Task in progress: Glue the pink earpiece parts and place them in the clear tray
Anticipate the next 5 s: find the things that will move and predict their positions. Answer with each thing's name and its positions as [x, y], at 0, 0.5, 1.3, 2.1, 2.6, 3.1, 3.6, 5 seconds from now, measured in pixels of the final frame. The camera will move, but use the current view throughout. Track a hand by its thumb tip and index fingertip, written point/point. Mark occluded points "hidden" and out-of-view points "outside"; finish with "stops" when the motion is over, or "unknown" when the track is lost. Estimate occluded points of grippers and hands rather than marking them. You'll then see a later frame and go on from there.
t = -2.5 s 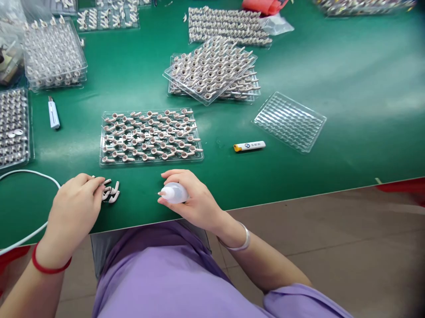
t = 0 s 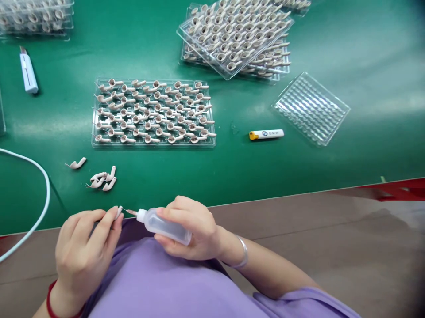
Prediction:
translucent glue bottle: [165, 226] [165, 226] [150, 250] [147, 244] [144, 244] [168, 234] [188, 202] [187, 203]
pink earpiece shell: [118, 212] [118, 212] [133, 230] [134, 225] [134, 224] [133, 230] [127, 234] hidden
left hand: [113, 219]/[118, 210] [114, 219]/[118, 210] [137, 232]/[139, 231] [137, 226]/[141, 229] [142, 224]/[141, 225] [137, 237]/[136, 235] [127, 241]/[127, 236] [96, 183]/[94, 181]
right hand: [160, 237]/[154, 213] [161, 236]/[155, 213] [152, 235]/[143, 231] [151, 227]/[145, 228] [148, 226]/[143, 228] [159, 225]/[158, 218] [166, 208]/[176, 195] [167, 208]/[177, 196]

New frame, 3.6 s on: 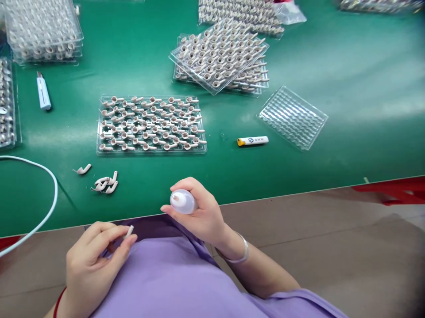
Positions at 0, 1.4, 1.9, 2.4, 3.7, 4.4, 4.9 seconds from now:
translucent glue bottle: [183, 201] [182, 203] [183, 198] [168, 222] [169, 225] [170, 221] [147, 241]
pink earpiece shell: [129, 232] hidden [82, 188] stops
pink earpiece shell: hidden [103, 182] [135, 186] [125, 212] [126, 212] [125, 223] [135, 225]
left hand: [129, 238]/[129, 233] [103, 185]/[100, 184] [129, 194]/[133, 189] [120, 221]/[126, 213] [119, 222]/[125, 213] [121, 229]/[126, 218] [138, 227]/[142, 228]
right hand: [164, 207]/[172, 195] [164, 208]/[173, 196] [165, 206]/[172, 190] [163, 236]/[163, 211] [165, 235]/[160, 212] [167, 235]/[166, 206] [152, 226]/[146, 227]

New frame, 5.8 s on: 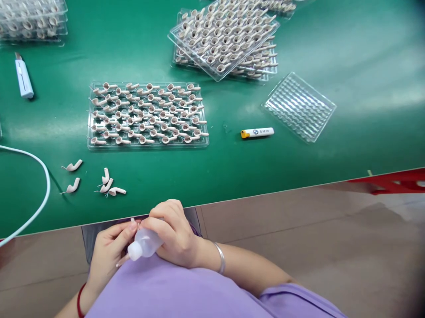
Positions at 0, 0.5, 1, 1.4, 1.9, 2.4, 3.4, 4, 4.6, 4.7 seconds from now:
translucent glue bottle: [145, 242] [146, 240] [172, 225] [172, 224] [171, 223] [146, 246] [200, 209] [169, 213] [162, 229] [162, 228]
pink earpiece shell: [133, 223] [134, 222] [120, 232] [88, 210] [86, 206] [102, 219] hidden [87, 203] stops
pink earpiece shell: [117, 191] [117, 191] [117, 191] [117, 191] [117, 191] [117, 191] [117, 192] [117, 212] [115, 216] [115, 216]
left hand: [143, 225]/[142, 229] [142, 226]/[142, 224] [122, 239]/[121, 235] [94, 215]/[94, 211] [90, 209]/[87, 205] [101, 226]/[103, 220] [112, 195]/[114, 186] [110, 220]/[114, 210] [110, 225]/[112, 215] [110, 224]/[112, 215]
right hand: [152, 225]/[145, 228] [152, 224]/[145, 226] [156, 223]/[161, 214] [154, 224]/[162, 213] [155, 221]/[162, 212] [118, 282]/[125, 238] [178, 214]/[183, 196] [158, 226]/[162, 199] [155, 240]/[154, 216] [155, 239]/[153, 216]

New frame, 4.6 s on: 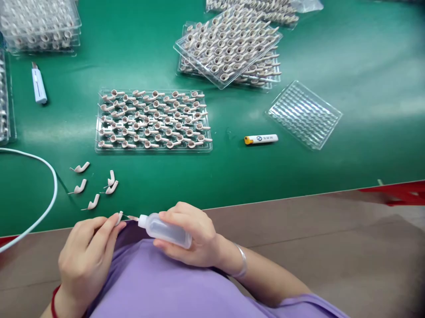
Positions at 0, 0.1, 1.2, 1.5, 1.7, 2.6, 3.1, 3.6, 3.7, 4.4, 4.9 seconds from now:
translucent glue bottle: [166, 231] [165, 230] [165, 230] [165, 230] [165, 230] [172, 228] [150, 249] [146, 242] [146, 242] [146, 242] [170, 234]
pink earpiece shell: [120, 217] [119, 218] [120, 218] [120, 218] [120, 217] [119, 218] [132, 231] [135, 226] [135, 226] [137, 224] [133, 232]
left hand: [115, 225]/[117, 216] [115, 225]/[117, 215] [116, 225]/[120, 216] [116, 225]/[120, 216] [116, 225]/[121, 216] [115, 225]/[120, 217] [134, 234]/[136, 235] [140, 230]/[140, 229] [142, 231]/[140, 228] [144, 230]/[142, 224] [134, 237]/[135, 235]
right hand: [159, 242]/[158, 218] [158, 241]/[157, 218] [158, 240]/[157, 218] [158, 240]/[156, 218] [159, 240]/[156, 217] [165, 244]/[165, 215] [153, 240]/[148, 236] [154, 229]/[149, 232] [154, 230]/[150, 232] [154, 229]/[150, 234] [158, 231]/[165, 219]

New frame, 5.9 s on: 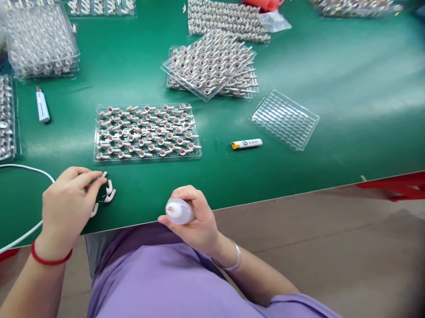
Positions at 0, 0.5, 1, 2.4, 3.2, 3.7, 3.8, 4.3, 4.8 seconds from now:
translucent glue bottle: [179, 211] [179, 210] [163, 218] [165, 232] stops
pink earpiece shell: [110, 186] [114, 184] [123, 220] stops
left hand: [101, 177]/[101, 174] [114, 187]/[108, 193] [120, 229]/[124, 219] stops
right hand: [161, 218]/[175, 202] [162, 218]/[174, 202] [161, 233]/[161, 207] [162, 242]/[157, 220] stops

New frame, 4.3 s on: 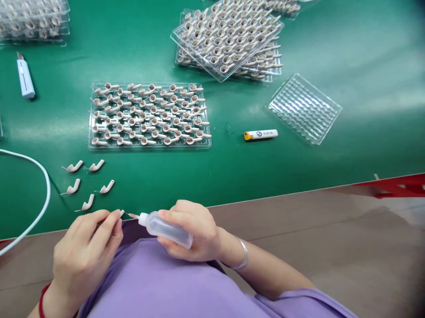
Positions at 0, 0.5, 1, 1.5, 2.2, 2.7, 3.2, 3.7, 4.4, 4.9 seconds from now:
translucent glue bottle: [167, 229] [168, 229] [153, 257] [147, 247] [145, 245] [151, 244] [189, 211] [217, 170] [215, 172] [173, 217]
pink earpiece shell: [121, 214] [121, 213] [133, 235] [134, 228] [135, 224] [135, 226] [122, 230] [58, 151] stops
pink earpiece shell: [107, 187] [107, 187] [107, 187] [107, 187] [107, 187] [107, 187] [107, 187] [107, 187] [108, 183] [124, 214]
left hand: [114, 220]/[119, 213] [114, 221]/[119, 213] [130, 238]/[135, 232] [138, 230]/[141, 234] [139, 228]/[140, 231] [140, 233]/[139, 232] [119, 239]/[120, 233] [52, 154]/[64, 152] [109, 187]/[105, 191] [122, 221]/[122, 213]
right hand: [163, 238]/[156, 216] [165, 238]/[159, 217] [150, 242]/[145, 229] [153, 229]/[145, 230] [151, 227]/[144, 228] [152, 228]/[147, 228] [171, 225]/[177, 202] [203, 180]/[209, 158] [202, 183]/[207, 158] [169, 234]/[172, 205]

